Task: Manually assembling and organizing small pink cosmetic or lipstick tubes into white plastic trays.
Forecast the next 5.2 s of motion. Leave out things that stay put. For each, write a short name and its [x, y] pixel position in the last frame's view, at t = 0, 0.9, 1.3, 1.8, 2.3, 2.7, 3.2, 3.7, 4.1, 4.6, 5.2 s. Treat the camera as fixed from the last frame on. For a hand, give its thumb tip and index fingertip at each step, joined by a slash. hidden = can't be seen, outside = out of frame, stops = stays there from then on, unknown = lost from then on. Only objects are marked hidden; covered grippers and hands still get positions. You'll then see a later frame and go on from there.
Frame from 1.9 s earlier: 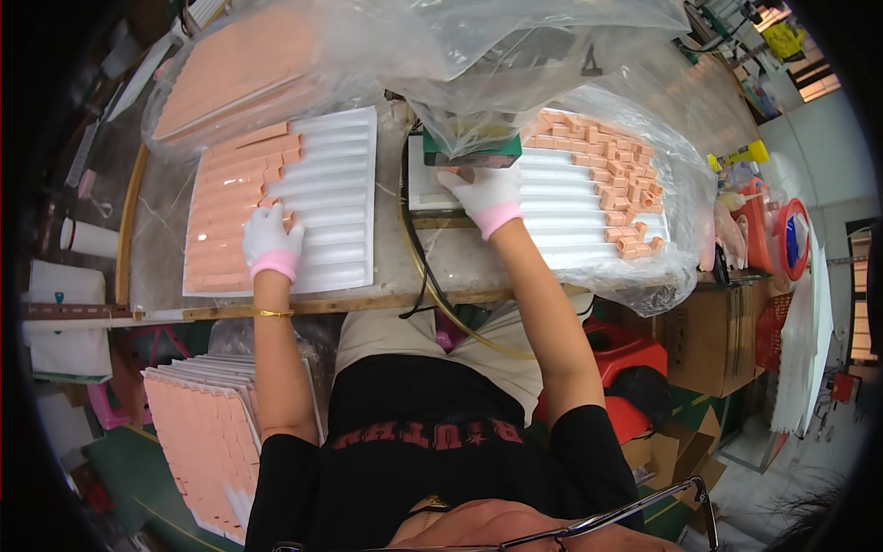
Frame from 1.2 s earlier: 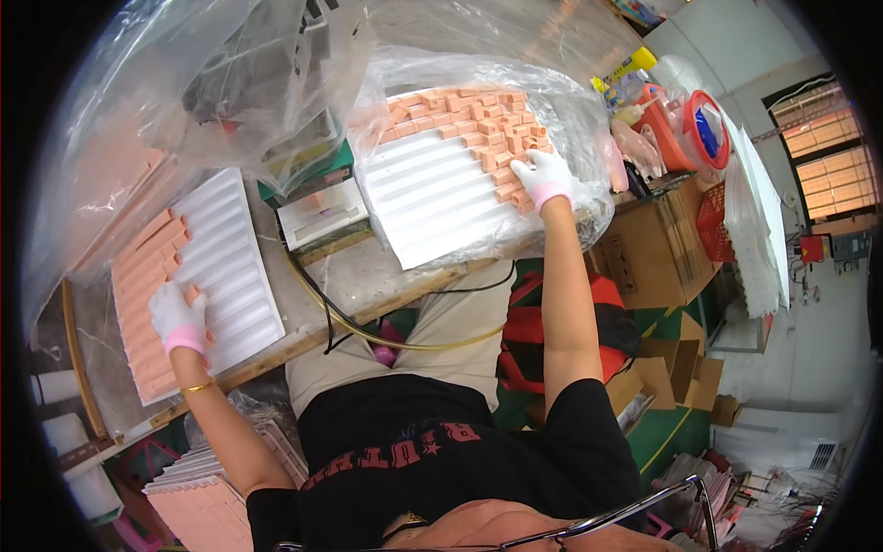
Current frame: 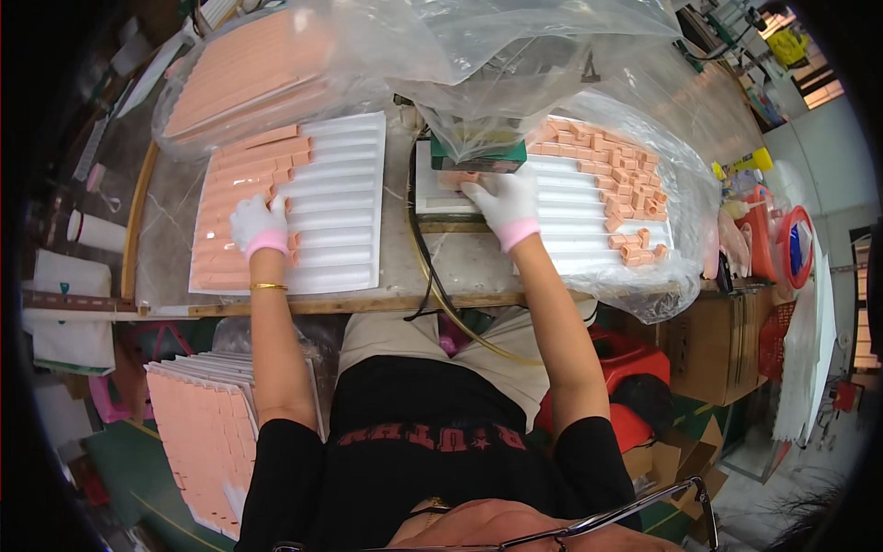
pink square lipstick tube: [448, 181] [448, 181] [448, 181] [445, 173] [401, 184] [425, 238] [429, 252] [433, 267] [436, 279] [413, 254] [392, 254]
pink square lipstick tube: [468, 179] [459, 177] [459, 177] [462, 176] [420, 180] [446, 234] [437, 278] [442, 290] [462, 281] [437, 252] [412, 246]
pink lipstick cap: [273, 201] [462, 224] [466, 237] hidden hidden hidden hidden hidden hidden hidden hidden
pink square lipstick tube: hidden [506, 222] [481, 233] [493, 180] [464, 177] [463, 176] [463, 176] [463, 176] [463, 176] [463, 176] [439, 241]
left hand: [281, 197]/[267, 201] [443, 223]/[457, 210] [452, 233]/[478, 227] [449, 189]/[438, 156] [427, 195]/[416, 174] [441, 247]/[432, 221] [446, 283]/[445, 258] [452, 294]/[450, 270] [454, 293]/[455, 263] [439, 270]/[437, 242] [429, 262]/[422, 223]
right hand: [470, 189]/[481, 175] [510, 234]/[519, 206] [474, 252]/[480, 222] [486, 196]/[497, 177] [462, 183]/[470, 164] [460, 213]/[465, 186] [441, 234]/[428, 250] [457, 246]/[436, 253] [493, 217]/[468, 213] [481, 200]/[493, 182] [439, 259]/[439, 225]

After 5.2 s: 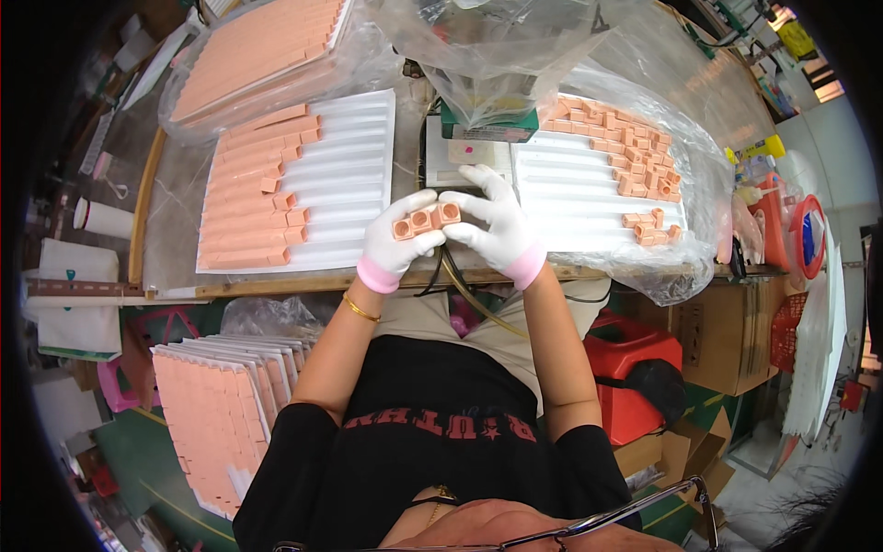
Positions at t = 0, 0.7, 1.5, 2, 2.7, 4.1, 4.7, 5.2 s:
pink square lipstick tube: [402, 229] [415, 258] [418, 259] [413, 248] [416, 247] [320, 273] hidden hidden
pink square lipstick tube: [421, 219] [436, 250] [439, 254] [433, 244] [438, 243] [338, 264] hidden hidden
pink square lipstick tube: [448, 213] [454, 230] [461, 251] [463, 244] [465, 242] [358, 260] hidden hidden
left hand: [439, 237]/[431, 198] [450, 258]/[446, 230] [453, 265]/[454, 238] [451, 259]/[454, 226] [454, 259]/[458, 227] [365, 273]/[365, 256] [241, 473]/[235, 470] [226, 453]/[183, 444]
right hand: [449, 233]/[449, 199] [446, 192]/[444, 197] [460, 189]/[457, 181] [532, 169]/[480, 159] [552, 182]/[490, 155] [526, 201]/[506, 189] [507, 187]/[483, 183] [511, 192]/[488, 185]

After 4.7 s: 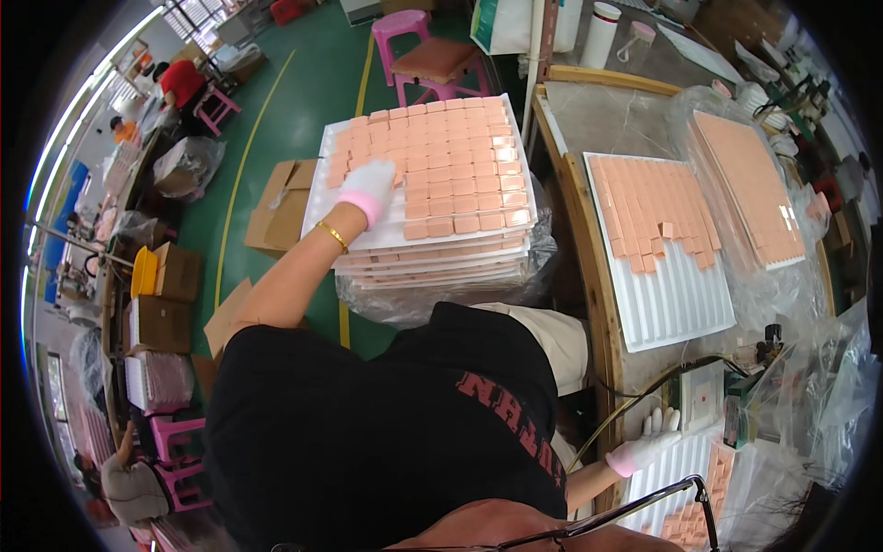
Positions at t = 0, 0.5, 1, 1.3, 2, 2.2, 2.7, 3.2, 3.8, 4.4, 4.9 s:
pink lipstick cap: hidden hidden hidden [660, 292] [653, 440] [655, 450] [654, 447] [662, 424] hidden hidden hidden
pink square lipstick tube: hidden hidden hidden hidden [665, 528] [674, 502] [677, 466] [681, 435] [704, 413] [709, 402] [709, 402]
pink lipstick cap: hidden hidden hidden hidden hidden hidden hidden hidden [695, 255] [696, 349] [678, 413]
pink square lipstick tube: hidden hidden hidden hidden hidden hidden hidden hidden hidden [713, 473] [686, 431]
left hand: [387, 185]/[388, 178] [431, 180]/[444, 130] [620, 257]/[628, 253] [651, 293]/[669, 288] [648, 439]/[658, 437] [646, 449]/[661, 450] [644, 445]/[660, 449] [652, 423]/[677, 420] [690, 253]/[702, 253] [693, 351]/[700, 349] [670, 414]/[686, 411]
right hand: [680, 435]/[674, 414] [676, 438]/[673, 417] [630, 519]/[641, 517] outside [643, 521]/[657, 523] [650, 497]/[664, 500] [658, 466]/[670, 459] [660, 437]/[680, 434] [696, 415]/[706, 420] [701, 473]/[710, 470] [671, 433]/[691, 424]

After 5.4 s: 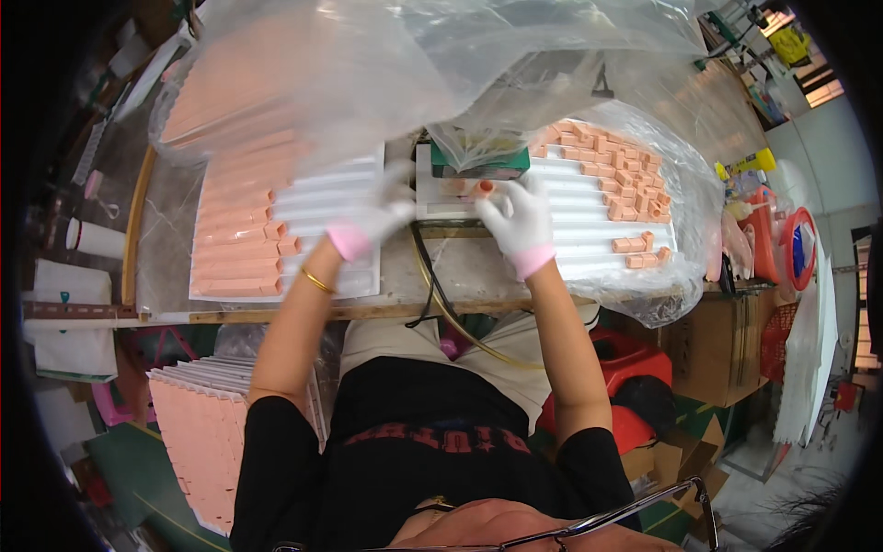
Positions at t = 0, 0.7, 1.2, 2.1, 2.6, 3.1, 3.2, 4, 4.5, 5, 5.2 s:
pink square lipstick tube: [462, 190] [462, 190] [462, 190] [462, 190] [462, 190] [462, 190] [462, 190] hidden hidden [436, 207] [427, 234]
pink square lipstick tube: [484, 189] [464, 185] [464, 185] [464, 185] [464, 185] [464, 185] [464, 185] hidden hidden [434, 188] [425, 214]
pink lipstick cap: hidden [314, 150] [445, 232] hidden hidden hidden hidden hidden hidden hidden hidden
pink square lipstick tube: hidden [615, 202] [461, 232] [481, 181] [470, 182] [470, 182] [470, 182] hidden hidden [454, 185] [446, 207]
pink lipstick cap: hidden hidden hidden hidden [298, 222] [455, 233] [462, 237] hidden hidden hidden hidden
pink square lipstick tube: hidden hidden hidden hidden [635, 243] [552, 230] [499, 236] [467, 183] [465, 182] [457, 203] [450, 227]
left hand: [402, 207]/[404, 174] [320, 160]/[314, 147] [441, 243]/[448, 216] [347, 238]/[338, 213] [299, 233]/[293, 219] [458, 250]/[458, 221] [463, 252]/[466, 221] [444, 198]/[423, 151] [453, 194]/[433, 148] [469, 222]/[454, 181] [459, 245]/[444, 200]
right hand: [476, 206]/[484, 190] [602, 208]/[615, 199] [474, 241]/[465, 208] [493, 200]/[510, 179] [633, 244]/[639, 231] [551, 243]/[558, 225] [510, 246]/[512, 224] [469, 188]/[477, 168] [482, 196]/[488, 174] [465, 216]/[462, 191] [466, 239]/[464, 212]

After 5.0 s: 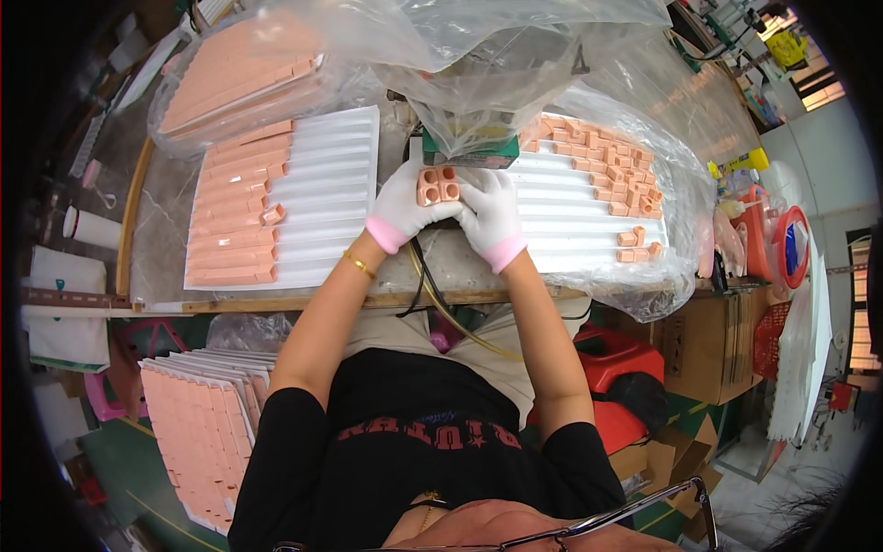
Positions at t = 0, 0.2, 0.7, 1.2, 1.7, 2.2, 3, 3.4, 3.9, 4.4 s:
pink square lipstick tube: [429, 195] [420, 220] [361, 310] [237, 523] hidden hidden hidden hidden hidden hidden
pink square lipstick tube: [428, 177] [417, 200] [358, 288] [227, 520] hidden hidden hidden hidden hidden hidden
pink square lipstick tube: [447, 174] [438, 195] [381, 277] [228, 511] hidden hidden hidden hidden hidden hidden
pink square lipstick tube: [450, 192] [442, 214] [384, 299] [239, 512] hidden hidden hidden hidden hidden hidden
left hand: [461, 210]/[447, 171] [451, 232]/[437, 189] [386, 319]/[369, 273] [249, 513]/[230, 513] [258, 515]/[235, 516] [274, 487]/[249, 499] [193, 524]/[194, 528] [188, 494]/[189, 496] [153, 490]/[148, 490] [264, 229]/[266, 216]
right hand: [458, 205]/[454, 180] [458, 227]/[456, 200] [474, 242]/[474, 224] [472, 228]/[468, 213] [476, 226]/[472, 213] [478, 224]/[474, 210] [477, 223]/[474, 211] [480, 223]/[478, 211] [482, 225]/[480, 212] [489, 248]/[488, 231]

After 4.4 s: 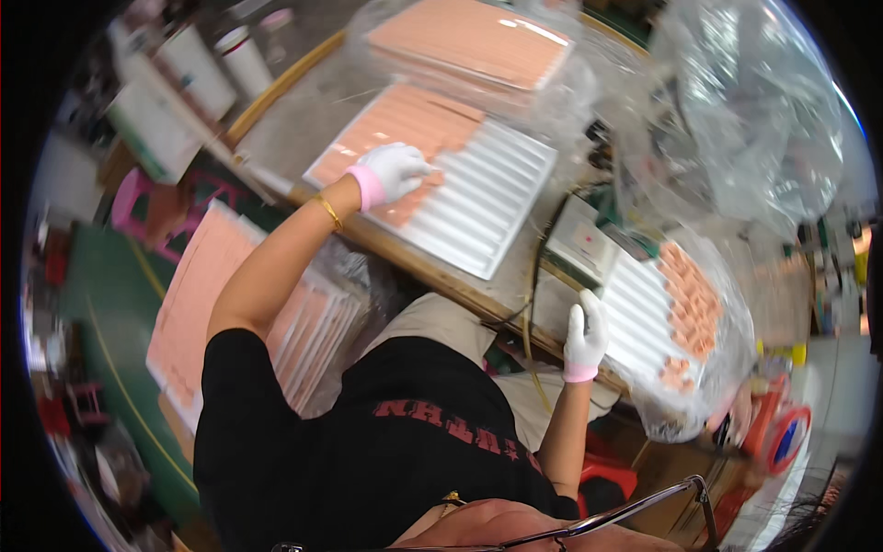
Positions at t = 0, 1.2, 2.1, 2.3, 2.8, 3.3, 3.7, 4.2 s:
pink square lipstick tube: hidden [635, 272] hidden hidden hidden hidden [597, 238] [597, 238]
pink lipstick cap: hidden hidden hidden hidden [455, 122] [553, 223] [571, 273] [576, 283]
pink square lipstick tube: hidden hidden hidden hidden hidden [653, 277] [613, 276] [591, 282]
left hand: [409, 181]/[417, 172] [567, 280]/[571, 261] [467, 164]/[479, 151] [431, 144]/[435, 142] [434, 146]/[439, 139] [549, 207]/[556, 209] [570, 277]/[575, 249] [570, 295]/[588, 254]
right hand: [576, 308]/[582, 294] [636, 273]/[640, 255] [579, 241]/[591, 234] [584, 234]/[597, 230] [628, 238]/[644, 238] [640, 272]/[654, 260] [619, 278]/[624, 260] [587, 288]/[598, 268]

